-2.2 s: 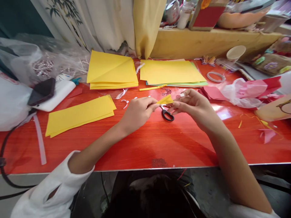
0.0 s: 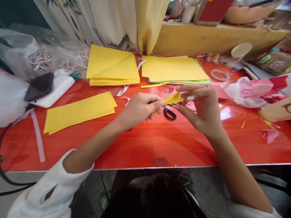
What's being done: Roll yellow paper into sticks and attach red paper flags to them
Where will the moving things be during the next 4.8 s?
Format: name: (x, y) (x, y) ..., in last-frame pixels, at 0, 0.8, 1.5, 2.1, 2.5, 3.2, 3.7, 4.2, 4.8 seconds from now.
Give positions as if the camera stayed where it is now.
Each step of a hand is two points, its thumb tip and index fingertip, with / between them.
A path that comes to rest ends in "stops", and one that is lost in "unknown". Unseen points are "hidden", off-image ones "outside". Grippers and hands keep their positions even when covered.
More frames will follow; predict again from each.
yellow paper stick with red flag: (166, 102) (164, 108) (155, 113) (164, 103) (165, 104) (157, 109) (151, 115) stops
small piece of white tape: (191, 98) (177, 99) (177, 96) (172, 104) (171, 104) (170, 106) hidden hidden hidden
left hand: (165, 104)/(162, 113) (164, 110)/(161, 116) (166, 108)/(165, 113) (162, 103)/(164, 106) (164, 105)/(165, 109) (165, 105)/(167, 109) stops
right hand: (176, 108)/(189, 101) (170, 105)/(178, 104) (172, 105)/(177, 100) (172, 105)/(173, 111) (172, 106)/(174, 112) (171, 106)/(172, 111) (170, 106)/(177, 114) (171, 108)/(170, 114) (173, 108)/(169, 111)

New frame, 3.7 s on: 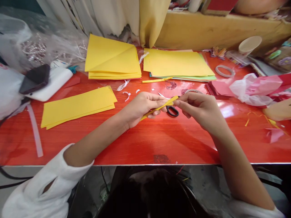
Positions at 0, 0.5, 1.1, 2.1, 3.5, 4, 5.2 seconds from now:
yellow paper stick with red flag: (154, 111) (154, 111) (153, 111) (153, 111) (153, 112) (153, 112) (161, 105)
right hand: (174, 101)/(181, 110) (175, 104)/(174, 110) (177, 104)/(172, 107) (177, 106)/(174, 93) (177, 108)/(172, 95) (177, 109)/(172, 96) (178, 102)/(177, 101)

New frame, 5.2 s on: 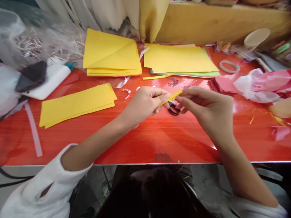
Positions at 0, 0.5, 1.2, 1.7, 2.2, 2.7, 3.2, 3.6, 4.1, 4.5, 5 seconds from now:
yellow paper stick with red flag: (163, 103) (164, 103) (163, 104) (163, 104) (163, 104) (162, 104) (157, 106) (156, 109) (157, 112) stops
left hand: (170, 97)/(173, 106) (169, 98)/(171, 108) (169, 98)/(171, 108) (169, 98)/(172, 107) (171, 98)/(171, 108) (172, 98)/(172, 107) (171, 99)/(173, 105) (170, 101)/(173, 108) (170, 108)/(175, 113) (170, 109)/(176, 114) (170, 109)/(172, 114)
right hand: (181, 99)/(180, 98) (180, 100)/(176, 97) (179, 100)/(175, 100) (180, 100)/(175, 98) (180, 100)/(176, 101) (180, 99)/(179, 102) (192, 89)/(187, 90) (186, 96)/(183, 79) (185, 104)/(176, 95) (181, 106)/(174, 101) (178, 103)/(175, 107)

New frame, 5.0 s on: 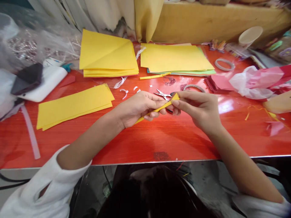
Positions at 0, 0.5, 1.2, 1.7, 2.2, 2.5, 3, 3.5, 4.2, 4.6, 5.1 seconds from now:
yellow paper stick with red flag: (154, 111) (153, 110) (162, 107) (157, 95) (172, 125) (168, 131) (168, 129) (167, 124) (169, 132) (174, 131) (175, 128)
left hand: (166, 107)/(168, 112) (165, 105)/(165, 113) (160, 104)/(162, 110) (163, 98)/(162, 97) (179, 88)/(174, 102) (175, 90)/(167, 98) (176, 99)/(162, 106) (174, 97)/(160, 104) (176, 99)/(160, 108) (173, 103)/(161, 107) (162, 103)/(159, 105)
right hand: (173, 102)/(171, 105) (168, 101)/(168, 106) (167, 101)/(162, 98) (172, 94)/(170, 97) (177, 94)/(179, 105) (165, 106)/(162, 112) (162, 111)/(158, 116) (160, 113)/(158, 119) (159, 113)/(156, 122) (162, 111)/(159, 121) (159, 114)/(156, 121)

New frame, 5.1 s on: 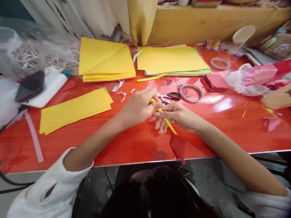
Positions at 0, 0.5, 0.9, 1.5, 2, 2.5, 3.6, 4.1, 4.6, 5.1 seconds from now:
yellow paper stick with red flag: (171, 127) (185, 77) (176, 87) (172, 86) (169, 89) (178, 92) (189, 94) (185, 100) (191, 96) (188, 90)
left hand: (159, 104)/(155, 106) (147, 82)/(144, 89) (168, 106)/(164, 108) (169, 117)/(169, 119) (172, 113)/(173, 115) (168, 115)/(167, 120) (163, 89)/(164, 98) (160, 97)/(164, 99) (163, 92)/(169, 92) (167, 100)/(166, 96)
right hand: (155, 114)/(153, 121) (198, 74)/(188, 80) (164, 97)/(155, 95) (160, 107)/(150, 105) (162, 100)/(163, 113) (163, 107)/(160, 118) (169, 102)/(164, 102) (161, 109)/(160, 109) (168, 109)/(164, 109) (169, 105)/(165, 107)

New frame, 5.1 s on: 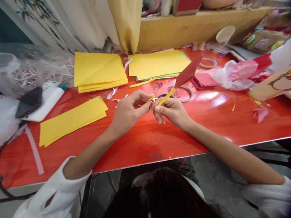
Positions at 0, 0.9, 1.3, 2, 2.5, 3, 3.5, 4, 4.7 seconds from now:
yellow paper stick with red flag: (170, 93) (159, 95) (159, 94) (147, 92) (142, 94) (146, 92) (151, 87) (141, 100) (147, 98)
thin roll of tape: (182, 93) (182, 93) (182, 93) (182, 93) (182, 93) (182, 93) (182, 93) (180, 92) (165, 81)
left hand: (154, 104)/(153, 99) (154, 115)/(153, 117) (154, 114)/(156, 116) (150, 107)/(151, 107) (148, 107)/(147, 106) (155, 104)/(144, 104) (159, 110)/(157, 109) (146, 103)/(146, 109) (154, 111)/(153, 113)
right hand: (155, 108)/(153, 110) (158, 100)/(157, 110) (157, 99)/(155, 105) (152, 105)/(146, 102) (149, 112)/(143, 104) (155, 105)/(148, 98) (156, 100)/(156, 97) (166, 96)/(167, 94) (168, 89)/(169, 92)

